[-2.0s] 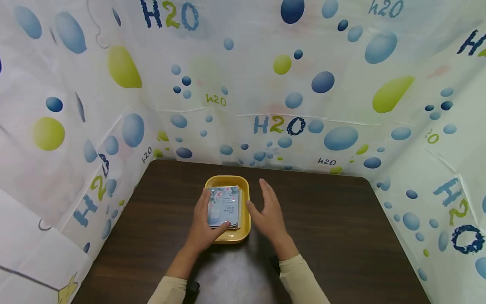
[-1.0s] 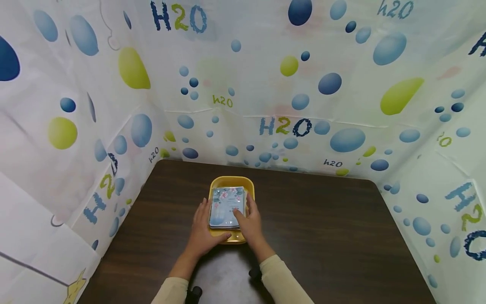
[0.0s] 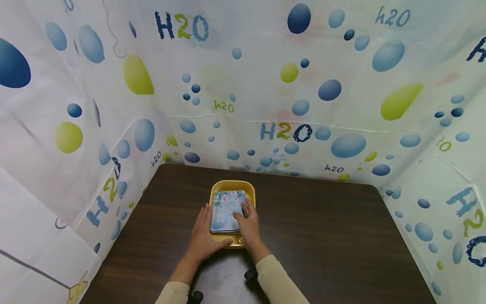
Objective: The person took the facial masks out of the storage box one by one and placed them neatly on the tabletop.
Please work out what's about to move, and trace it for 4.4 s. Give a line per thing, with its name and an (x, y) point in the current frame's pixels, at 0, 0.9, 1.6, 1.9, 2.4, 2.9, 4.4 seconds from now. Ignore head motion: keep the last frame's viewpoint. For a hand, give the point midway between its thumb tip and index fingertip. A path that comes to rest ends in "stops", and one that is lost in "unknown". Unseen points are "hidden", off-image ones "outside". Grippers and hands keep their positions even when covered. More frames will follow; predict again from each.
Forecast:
light blue facial mask packet with floral print: (229, 211) (228, 212) (235, 202) (246, 193) (273, 188) (274, 201) (271, 207)
right hand: (234, 204) (225, 208) (236, 198) (248, 189) (277, 187) (278, 201) (280, 203)

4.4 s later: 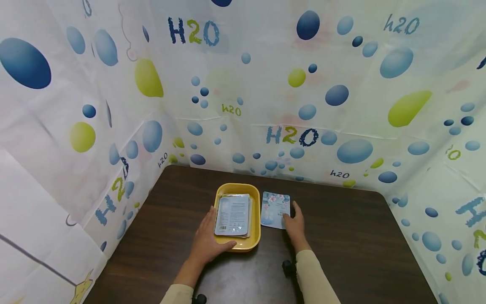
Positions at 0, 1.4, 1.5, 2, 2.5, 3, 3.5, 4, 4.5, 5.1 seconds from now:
right hand: (284, 207) (292, 193) (290, 192) (274, 191) (260, 194) (246, 203) (242, 205) (243, 205) (244, 203) (237, 206)

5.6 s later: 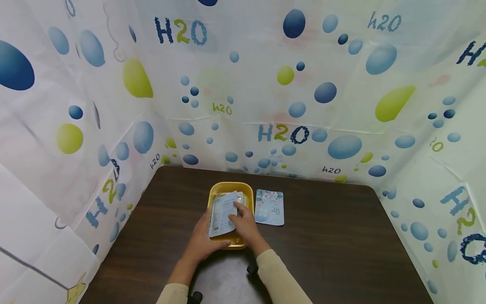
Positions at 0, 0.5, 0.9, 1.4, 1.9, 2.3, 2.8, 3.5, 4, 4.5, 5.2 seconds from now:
light blue facial mask packet with text and barcode: (225, 215) (225, 214) (226, 214) (229, 210) (232, 204) (234, 203) (239, 198) (245, 195) (251, 191) (257, 190) (268, 189)
right hand: (225, 207) (224, 208) (226, 206) (229, 203) (233, 198) (236, 196) (242, 192) (248, 189) (255, 186) (261, 185) (272, 185)

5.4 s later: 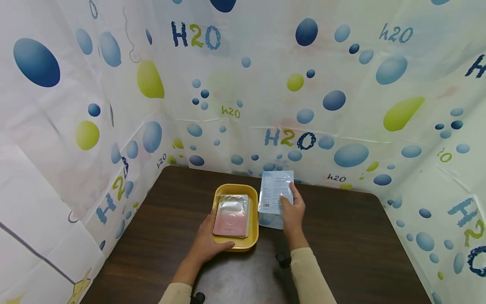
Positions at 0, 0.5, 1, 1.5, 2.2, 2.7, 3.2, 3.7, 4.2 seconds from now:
light blue facial mask packet with text and barcode: (276, 192) (284, 191) (292, 191) (296, 195) (303, 201) (305, 206) (305, 211) (305, 216) (304, 218)
right hand: (281, 189) (290, 188) (297, 190) (300, 194) (307, 201) (309, 206) (309, 211) (310, 217) (308, 218)

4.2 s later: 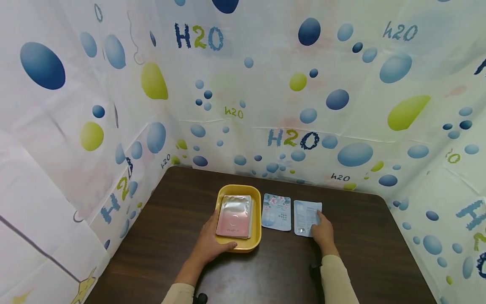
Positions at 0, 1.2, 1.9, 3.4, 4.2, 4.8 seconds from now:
right hand: (312, 219) (312, 219) (317, 214) (325, 208) (321, 199) (313, 192)

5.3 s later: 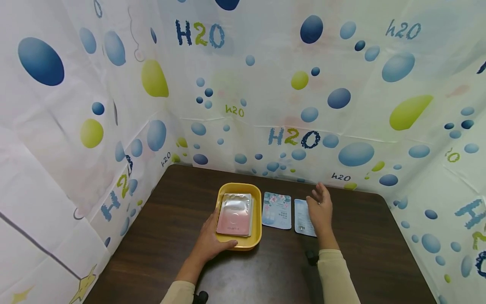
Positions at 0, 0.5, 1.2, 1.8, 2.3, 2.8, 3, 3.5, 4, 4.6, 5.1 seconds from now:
right hand: (308, 189) (301, 187) (292, 185) (284, 184) (276, 185) (269, 187) (267, 189) (258, 192) (249, 197) (242, 203) (241, 204)

